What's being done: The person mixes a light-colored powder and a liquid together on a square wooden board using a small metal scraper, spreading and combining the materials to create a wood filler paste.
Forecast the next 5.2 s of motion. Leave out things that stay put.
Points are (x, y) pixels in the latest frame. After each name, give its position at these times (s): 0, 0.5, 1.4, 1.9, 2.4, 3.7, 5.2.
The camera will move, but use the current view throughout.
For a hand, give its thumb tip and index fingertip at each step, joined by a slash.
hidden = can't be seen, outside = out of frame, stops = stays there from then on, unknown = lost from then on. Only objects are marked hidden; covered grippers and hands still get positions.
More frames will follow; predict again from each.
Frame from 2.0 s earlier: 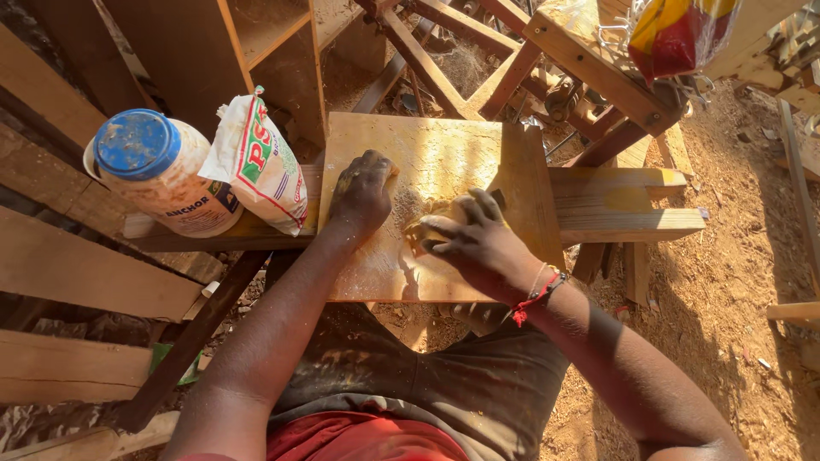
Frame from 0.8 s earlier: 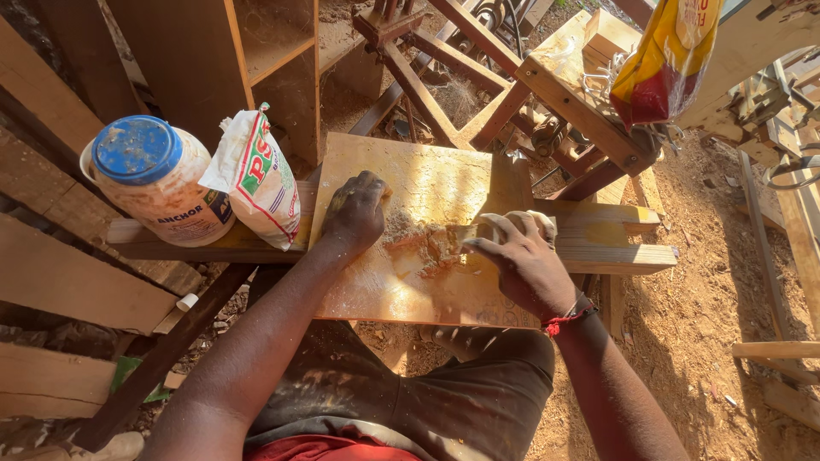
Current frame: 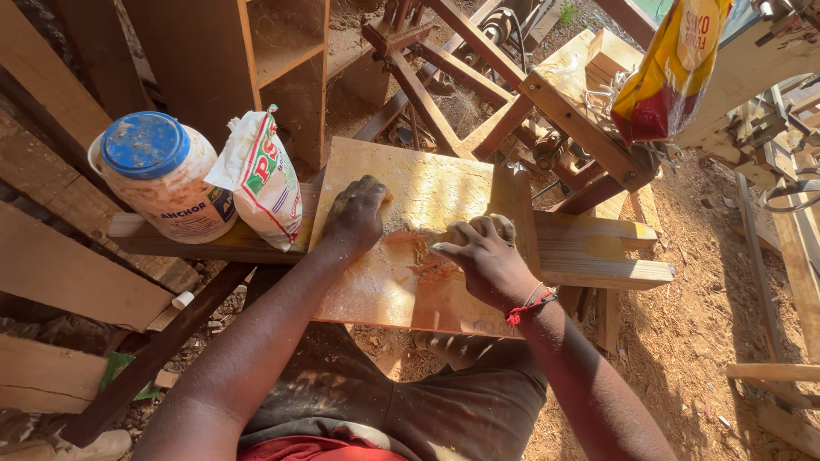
small metal scraper: (429, 243) (454, 248) (462, 251) (471, 243) (505, 247) (473, 264) (452, 239)
right hand: (465, 261)/(436, 252) (492, 269)/(456, 250) (498, 261)/(464, 246) (492, 267)/(468, 240) (526, 255)/(519, 245) (486, 276)/(467, 255) (458, 243)/(457, 246)

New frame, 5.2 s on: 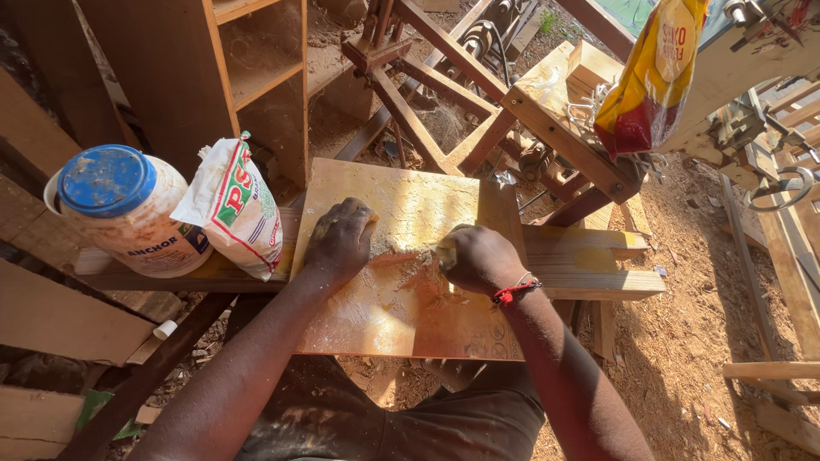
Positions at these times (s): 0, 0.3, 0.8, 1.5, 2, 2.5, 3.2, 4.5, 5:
small metal scraper: (443, 255) (445, 271) (442, 277) (464, 316) (469, 319) (452, 313) (449, 263) (422, 247) (432, 264)
lump of yellowish wood filler paste: (420, 265) (418, 269) (417, 273) (429, 268) (429, 268) (427, 271) (424, 258) (404, 252) (417, 262)
right hand: (450, 258)/(449, 262) (458, 282)/(450, 273) (453, 295)/(449, 280) (467, 341)/(471, 314) (482, 322)/(484, 306) (462, 306)/(463, 298) (472, 287)/(450, 253) (441, 252)/(424, 247) (450, 283)/(434, 269)

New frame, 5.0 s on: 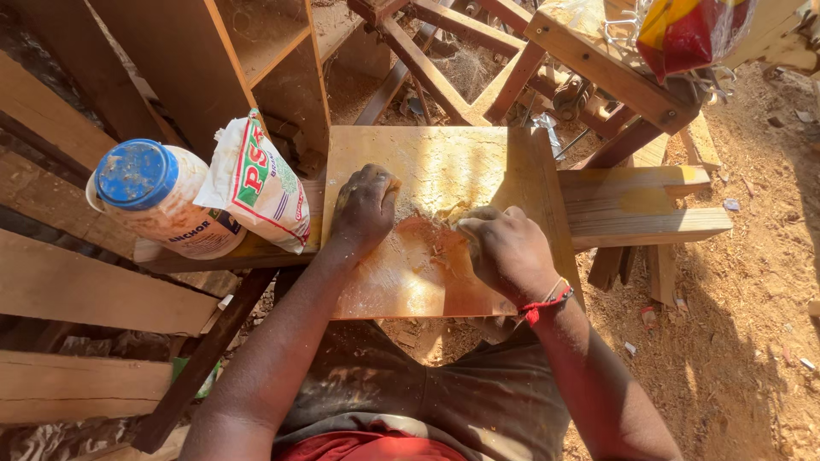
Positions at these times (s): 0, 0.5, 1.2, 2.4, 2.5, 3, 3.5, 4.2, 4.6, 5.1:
small metal scraper: (459, 223) (461, 246) (484, 221) (495, 222) (488, 226) (456, 224) (453, 226) (465, 219) (451, 229) (464, 239)
lump of yellowish wood filler paste: (443, 223) (455, 228) (459, 227) (451, 229) (451, 229) (434, 226) (431, 225) (437, 226) (424, 224) (432, 227)
right hand: (479, 241)/(461, 229) (474, 264)/(457, 255) (498, 231)/(474, 224) (510, 235)/(503, 227) (496, 243)/(493, 235) (466, 235)/(458, 220) (470, 239)/(461, 221) (478, 218)/(470, 205) (470, 237)/(454, 222) (481, 246)/(470, 238)

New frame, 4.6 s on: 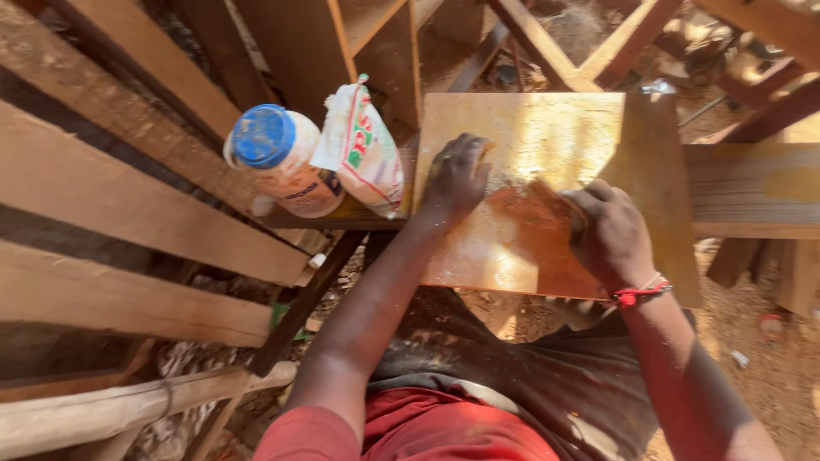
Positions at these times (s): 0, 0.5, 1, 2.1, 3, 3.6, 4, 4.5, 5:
small metal scraper: (556, 204) (572, 215) (569, 213) (552, 196) (559, 173) (543, 201) (537, 204) (542, 206) (546, 214)
right hand: (577, 214)/(561, 196) (592, 224)/(579, 215) (596, 220)/(584, 209) (584, 205)/(568, 195) (575, 162)/(560, 162) (582, 195)/(559, 189) (577, 198)/(556, 192) (572, 205)/(555, 202) (580, 217)/(563, 210)

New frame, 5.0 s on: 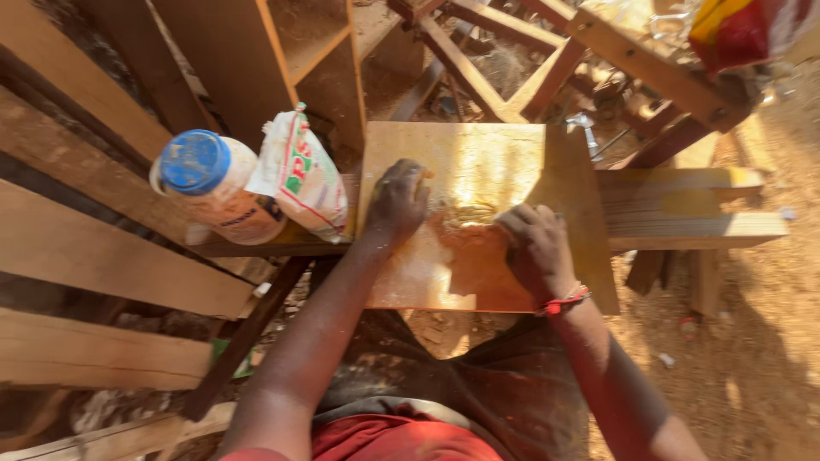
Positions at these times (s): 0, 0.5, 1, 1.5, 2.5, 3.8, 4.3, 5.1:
small metal scraper: (484, 230) (552, 216) (520, 234) (501, 221) (481, 216) (487, 206) (485, 205) (473, 228)
lump of yellowish wood filler paste: (470, 220) (471, 226) (471, 226) (462, 221) (447, 202) (466, 210) (461, 214) (452, 216)
right hand: (515, 231)/(499, 226) (570, 215)/(565, 203) (535, 227)/(533, 227) (520, 221)/(515, 215) (498, 222)/(497, 219) (507, 206)/(504, 205) (503, 204)/(496, 200) (500, 227)/(490, 219)

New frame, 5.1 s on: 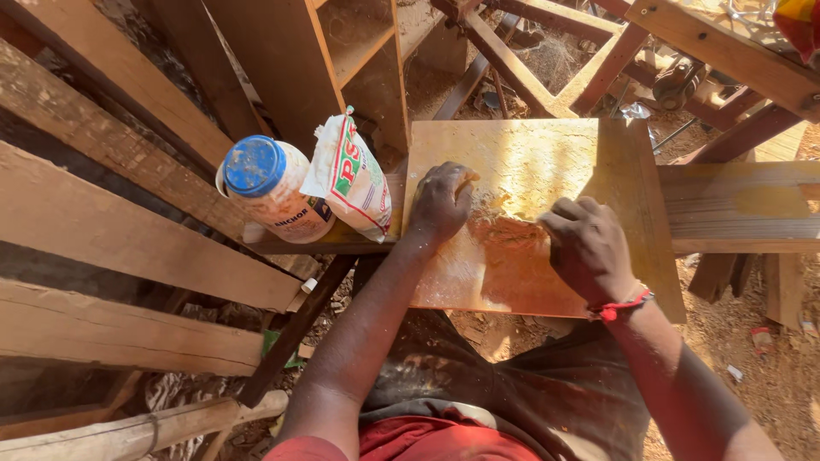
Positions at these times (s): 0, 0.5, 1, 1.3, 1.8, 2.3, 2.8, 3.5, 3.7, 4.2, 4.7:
small metal scraper: (523, 229) (531, 226) (555, 211) (532, 222) (541, 226) (564, 216) (561, 246) (578, 221) (578, 211) (566, 230) (554, 231)
lump of yellowish wood filler paste: (500, 218) (503, 222) (511, 222) (504, 222) (508, 223) (520, 226) (514, 226) (521, 218) stops
left hand: (467, 186)/(471, 177) (469, 186)/(473, 177) (465, 185)/(472, 176) (467, 186)/(474, 178) (469, 185)/(475, 177) (473, 189)/(479, 180) (473, 188)/(481, 179) (474, 186)/(481, 177) (473, 186)/(481, 176) (538, 276)/(571, 253) (518, 250)/(544, 226)
right hand: (552, 228)/(541, 220) (563, 226)/(551, 217) (583, 235)/(557, 204) (561, 235)/(542, 219) (551, 239)/(547, 220) (579, 242)/(573, 223) (580, 271)/(576, 257) (598, 226)/(600, 217) (609, 225)/(602, 207) (590, 234)/(585, 207) (583, 241)/(572, 215)

